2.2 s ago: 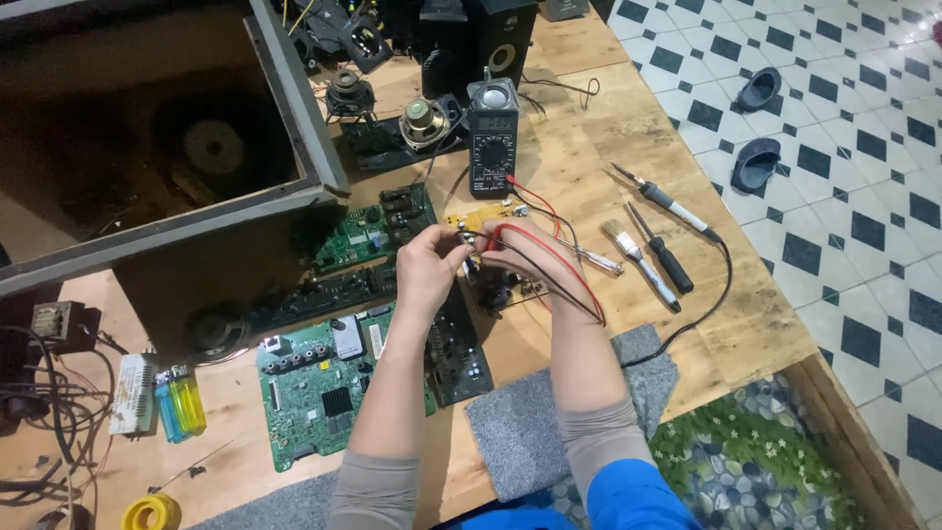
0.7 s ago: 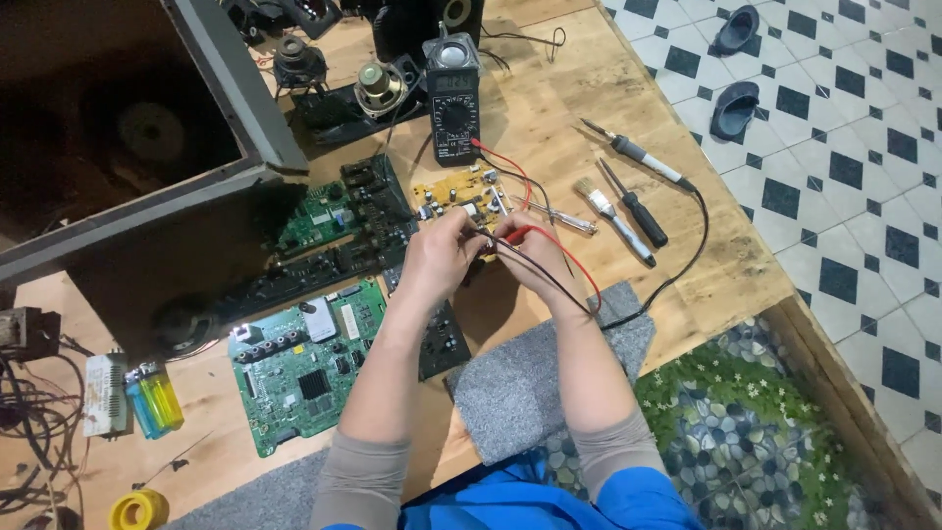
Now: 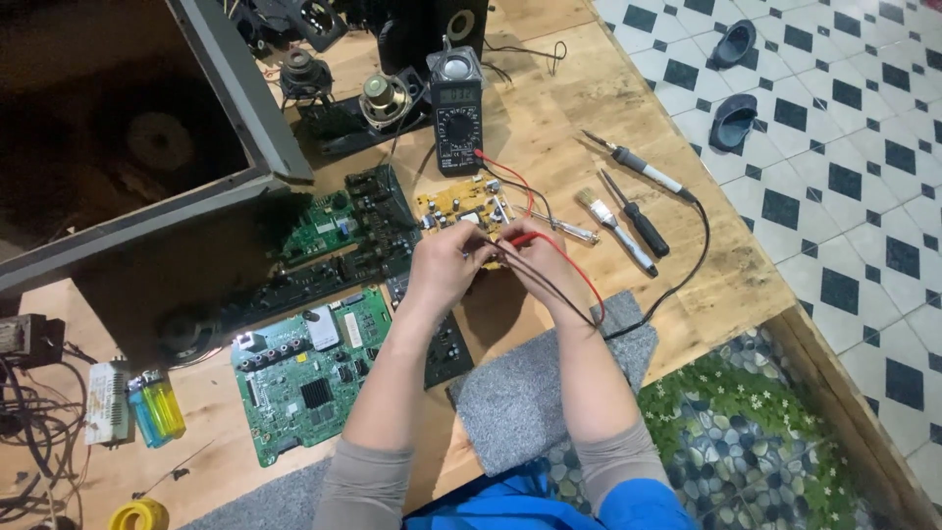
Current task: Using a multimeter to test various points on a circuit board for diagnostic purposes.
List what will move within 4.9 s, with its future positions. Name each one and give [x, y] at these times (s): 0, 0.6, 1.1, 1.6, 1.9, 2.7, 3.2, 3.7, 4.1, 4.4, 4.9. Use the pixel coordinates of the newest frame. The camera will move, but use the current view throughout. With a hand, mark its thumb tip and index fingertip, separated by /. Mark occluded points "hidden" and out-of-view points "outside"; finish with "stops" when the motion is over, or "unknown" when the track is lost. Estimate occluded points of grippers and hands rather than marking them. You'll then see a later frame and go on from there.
left hand: [490, 250]/[486, 241] [483, 245]/[483, 236] [479, 245]/[477, 236] [478, 243]/[479, 235] [482, 233]/[482, 221] [489, 234]/[486, 229] stops
right hand: [500, 244]/[499, 237] [496, 252]/[489, 244] [522, 231]/[525, 224] [513, 242]/[512, 235] [515, 234]/[513, 230] [508, 231]/[504, 225] stops

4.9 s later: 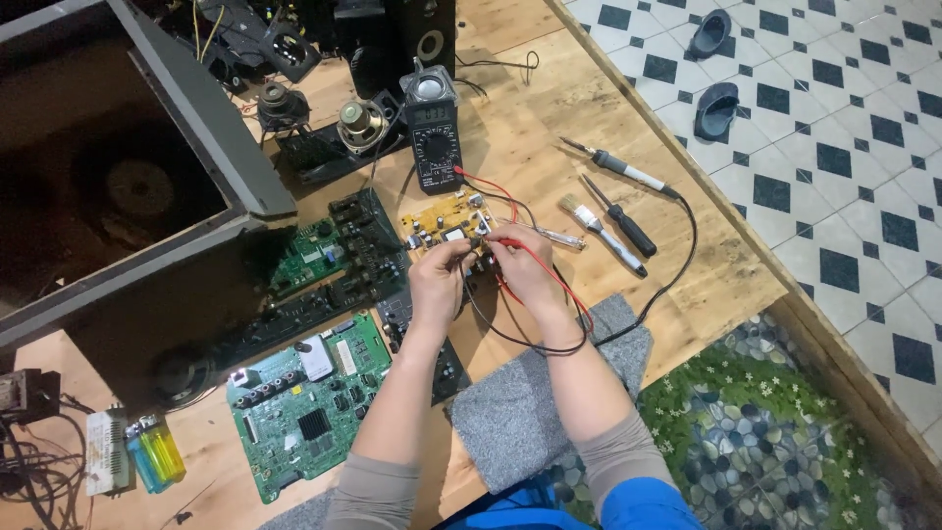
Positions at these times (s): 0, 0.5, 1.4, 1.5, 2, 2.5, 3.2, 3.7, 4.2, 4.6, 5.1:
red multimeter probe: [503, 241] [492, 232] [490, 229] [491, 229] [500, 230] [495, 233] [519, 230] [512, 236] [504, 241] [508, 237] [564, 224]
black multimeter probe: [459, 256] [445, 240] [453, 245] [454, 245] [460, 246] [463, 246] [463, 247] [472, 250] [473, 250] [472, 250] [463, 246]
left hand: [473, 253]/[468, 245] [449, 243]/[448, 229] [463, 242]/[464, 230] [463, 241]/[466, 230] [468, 240]/[470, 231] [471, 243]/[472, 237] [474, 241]/[476, 234] [480, 244]/[486, 241] [478, 244]/[484, 240] [481, 248]/[482, 239] [467, 238]/[471, 234]
right hand: [491, 243]/[487, 238] [485, 234]/[480, 227] [480, 232]/[476, 225] [481, 232]/[477, 226] [489, 229]/[485, 225] [486, 232]/[481, 229] [516, 223]/[514, 220] [499, 234]/[499, 233] [493, 241]/[490, 237] [497, 238]/[495, 234] [545, 217]/[543, 216]

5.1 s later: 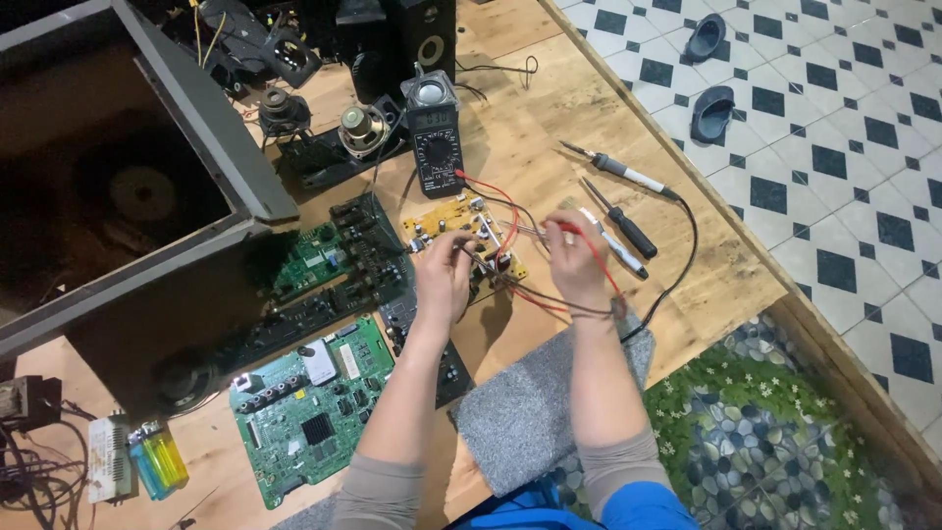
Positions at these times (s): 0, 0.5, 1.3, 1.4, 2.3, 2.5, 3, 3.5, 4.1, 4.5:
red multimeter probe: [565, 227] [518, 201] [532, 256] stops
black multimeter probe: [465, 249] [481, 242] [485, 263] [488, 263] [490, 262] [493, 265] stops
left hand: [470, 241]/[473, 237] [481, 242]/[479, 232] [491, 254]/[489, 251] [498, 260]/[493, 258] [493, 267]/[487, 267] [497, 268]/[494, 267] [498, 263]/[493, 262] [506, 267]/[498, 265] [502, 261]/[497, 258] [510, 265]/[502, 264]
right hand: [547, 220]/[544, 219] [467, 193]/[476, 198] [529, 247]/[526, 250] [525, 249]/[523, 252] [529, 247]/[526, 254] [530, 247]/[528, 251] [530, 243]/[527, 249] [519, 250]/[517, 253] [527, 246]/[523, 248] [525, 247]/[522, 246]

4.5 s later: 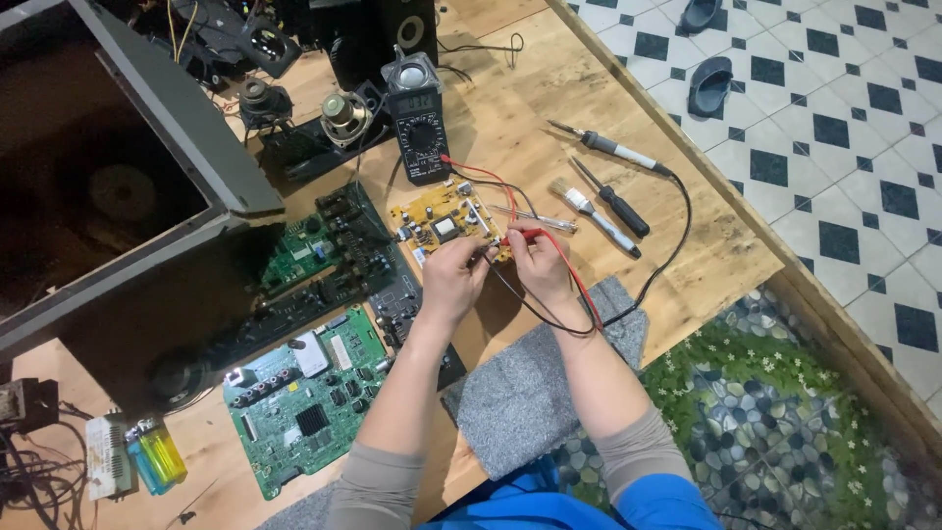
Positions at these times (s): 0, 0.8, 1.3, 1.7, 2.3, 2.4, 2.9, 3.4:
black multimeter probe: [481, 256] [474, 245] [474, 248] [472, 247] [486, 251] [495, 255] stops
left hand: [498, 248]/[490, 247] [483, 241]/[483, 227] [486, 245]/[488, 235] [483, 242]/[484, 233] [494, 244]/[494, 236] [506, 250]/[504, 243] [518, 256]/[514, 251] [506, 255]/[509, 246]

